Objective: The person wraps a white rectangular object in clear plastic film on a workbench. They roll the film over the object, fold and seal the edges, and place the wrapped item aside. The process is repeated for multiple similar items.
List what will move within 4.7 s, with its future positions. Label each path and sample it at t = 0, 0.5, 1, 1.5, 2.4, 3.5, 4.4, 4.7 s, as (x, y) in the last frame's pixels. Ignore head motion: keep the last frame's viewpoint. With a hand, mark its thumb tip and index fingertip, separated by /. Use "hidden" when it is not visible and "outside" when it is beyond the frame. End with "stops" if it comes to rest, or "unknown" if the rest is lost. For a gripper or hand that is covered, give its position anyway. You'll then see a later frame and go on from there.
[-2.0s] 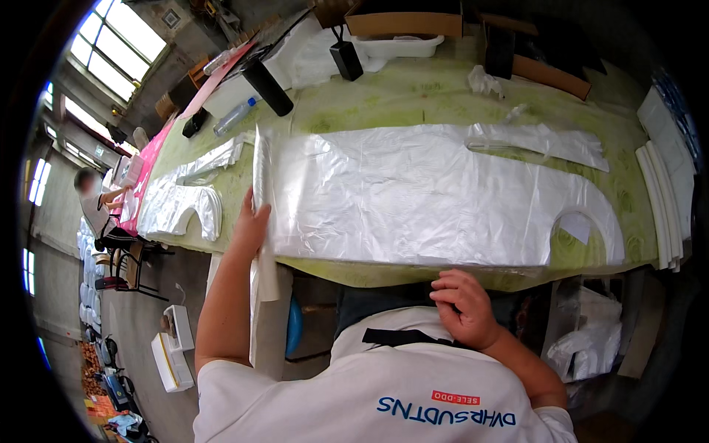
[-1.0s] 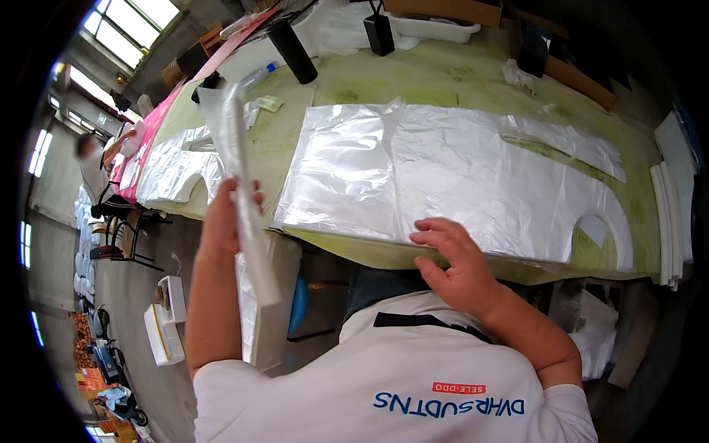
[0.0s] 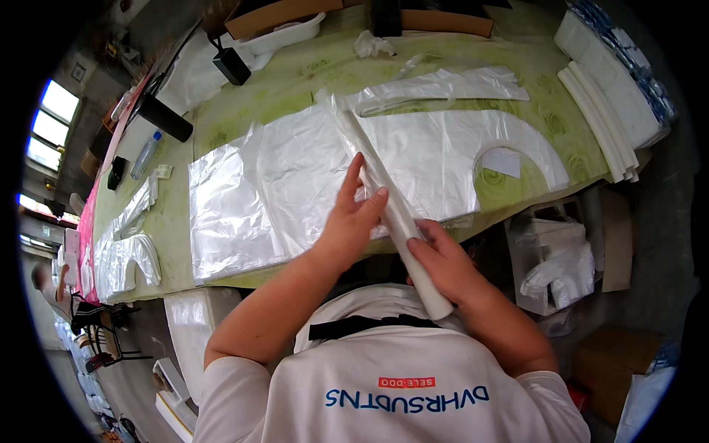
white foam tube: (388, 208) (397, 238) (374, 210) (369, 203) (384, 216) (473, 262) (433, 124) (433, 124)
clear plastic film sheet: (371, 172) (374, 207) (357, 185) (352, 176) (365, 190) (370, 191) (368, 215) (362, 203)
left hand: (381, 197)/(351, 159) (332, 150)/(336, 141) (358, 169)/(360, 170) (341, 146)/(323, 131) (312, 127)/(318, 131) (374, 230)/(373, 172) (362, 263)/(388, 229) (356, 233)/(334, 181)
right hand: (407, 242)/(409, 226) (435, 287)/(429, 265) (406, 277)/(417, 239) (403, 257)/(403, 239) (412, 259)/(410, 245) (514, 331)/(518, 296) (411, 230)/(398, 205) (387, 217)/(385, 209)

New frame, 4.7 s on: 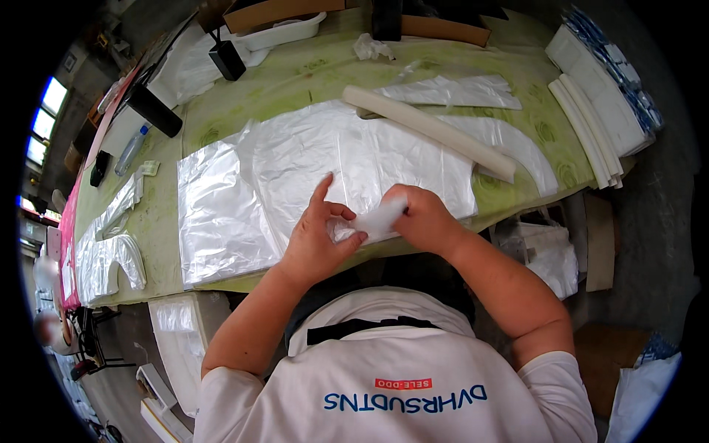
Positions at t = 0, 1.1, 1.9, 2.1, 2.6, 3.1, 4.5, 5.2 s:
clear plastic film sheet: (363, 205) (396, 215) (392, 198) (394, 202) (390, 204) (375, 275) (204, 345) hidden
left hand: (357, 235)/(336, 182) (374, 264)/(407, 226) (371, 202)/(364, 168) (396, 222)/(405, 184) (386, 274)/(385, 266) (371, 265)/(375, 259) (209, 343)/(206, 338) (197, 204)/(178, 191)
right hand: (387, 220)/(386, 211) (421, 233)/(414, 216) (411, 211)/(416, 210) (412, 213)/(417, 204) (404, 214)/(406, 188) (392, 258)/(392, 242) (366, 281)/(363, 273) (442, 221)/(441, 214)

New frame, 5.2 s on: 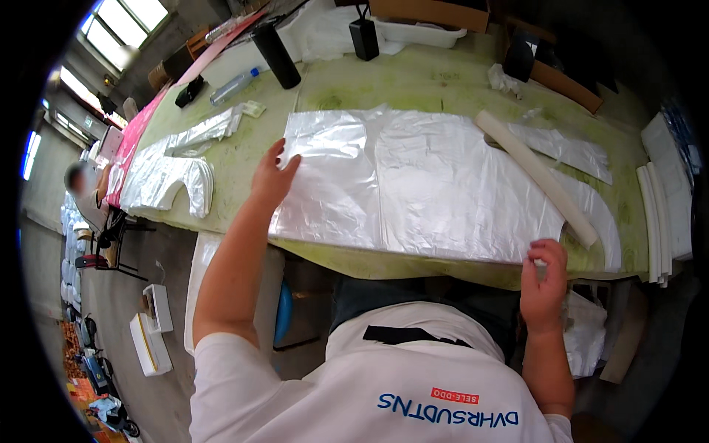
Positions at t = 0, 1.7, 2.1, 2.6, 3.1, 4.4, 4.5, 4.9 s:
white foam tube: (539, 174) (559, 186) (516, 212) (550, 225) stops
clear plastic film sheet: (432, 183) (432, 183) (432, 183) (484, 180) (486, 183) (499, 170) (490, 167) (500, 191)
left hand: (299, 161)/(281, 141) (288, 154)/(280, 133) (457, 231)/(480, 200) (527, 249)/(527, 232) (523, 236)/(517, 231) (519, 134)/(517, 132) (518, 136)/(511, 132) (525, 267)/(532, 235)
right hand: (530, 262)/(533, 255) (547, 277)/(556, 252) (473, 281)/(483, 250) (488, 302)/(487, 288) (535, 277)/(545, 265) (567, 208)/(588, 192) (570, 211)/(593, 194) (589, 208)/(601, 202)

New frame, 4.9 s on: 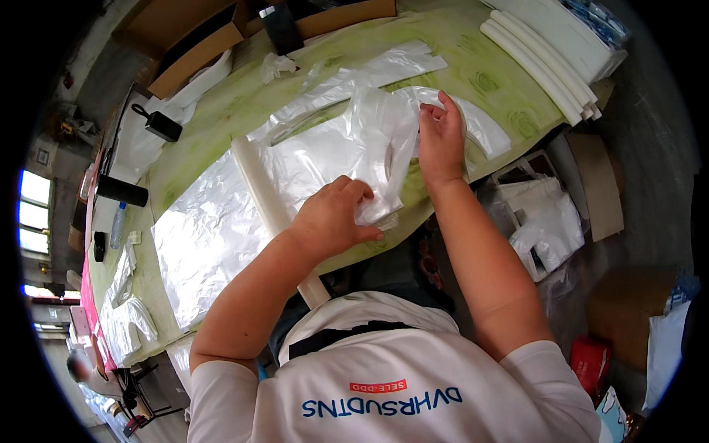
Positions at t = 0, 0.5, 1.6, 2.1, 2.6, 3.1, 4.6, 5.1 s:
white foam tube: (274, 218) (274, 218) (274, 218) (274, 218) (274, 218) (274, 218) (205, 254) (198, 248)
clear plastic film sheet: (349, 155) (346, 161) (328, 168) (337, 160) (347, 151) (314, 185) (277, 195) (285, 196)
left hand: (374, 227)/(362, 192) (368, 212)/(361, 206) (346, 195)/(339, 195) (329, 205)/(321, 193) (308, 128)/(307, 131) (186, 245)/(183, 242) (275, 234)/(263, 211) (259, 252)/(246, 218)
right hand: (419, 112)/(435, 95) (434, 119)/(435, 108) (365, 232)/(359, 218) (376, 137)/(402, 96) (393, 142)/(406, 100) (495, 121)/(503, 108) (306, 246)/(292, 229) (288, 130)/(301, 111)

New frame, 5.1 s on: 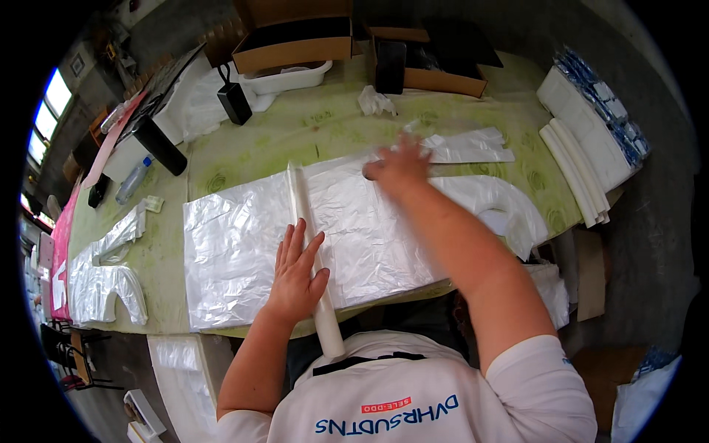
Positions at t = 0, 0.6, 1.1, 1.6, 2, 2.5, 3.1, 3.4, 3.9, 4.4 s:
white foam tube: (310, 257) (309, 259) (308, 261) (308, 265) (307, 262) (287, 268) (258, 271) (220, 274) (192, 281) (218, 279)
clear plastic film sheet: (360, 227) (369, 227) (351, 233) (344, 226) (340, 231) (313, 241) (257, 248) (218, 248) (190, 255) (207, 243)
left hand: (324, 274)/(322, 236) (320, 274)/(320, 237) (316, 265)/(310, 235) (315, 243)/(301, 200) (318, 253)/(301, 213) (286, 275)/(286, 252) (259, 280)/(257, 254) (257, 283)/(234, 251) (211, 291)/(181, 266) (228, 283)/(194, 250)
right hand: (375, 166)/(387, 152) (481, 179)/(489, 153) (316, 244)/(304, 199) (309, 279)/(294, 252) (418, 239)/(410, 231) (413, 281)/(405, 266) (318, 349)/(304, 336) (349, 346)/(340, 340) (358, 341)/(349, 334) (349, 340)/(337, 322)

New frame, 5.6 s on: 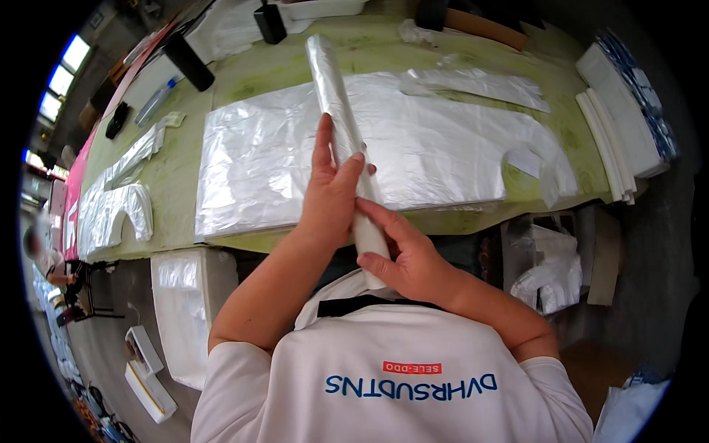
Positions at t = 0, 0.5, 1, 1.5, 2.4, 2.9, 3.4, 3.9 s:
white foam tube: (351, 161) (420, 195) (412, 198) (412, 200) (491, 274) (428, 152) (457, 121) (457, 121)
clear plastic film sheet: (342, 127) (405, 173) (398, 167) (398, 173) (404, 177) (396, 197) (400, 207) (385, 181)
left hand: (355, 159)/(323, 119) (365, 131)/(346, 107) (359, 106)/(353, 114) (352, 107)/(348, 113) (376, 129)/(368, 95) (383, 240)/(413, 211) (389, 237)/(413, 211) (391, 229)/(372, 159)
right hand: (362, 262)/(360, 203) (446, 282)/(450, 231) (441, 276)/(441, 224) (442, 280)/(445, 223) (516, 333)/(521, 305) (497, 182)/(495, 152) (426, 228)/(418, 207) (410, 218)/(404, 199)

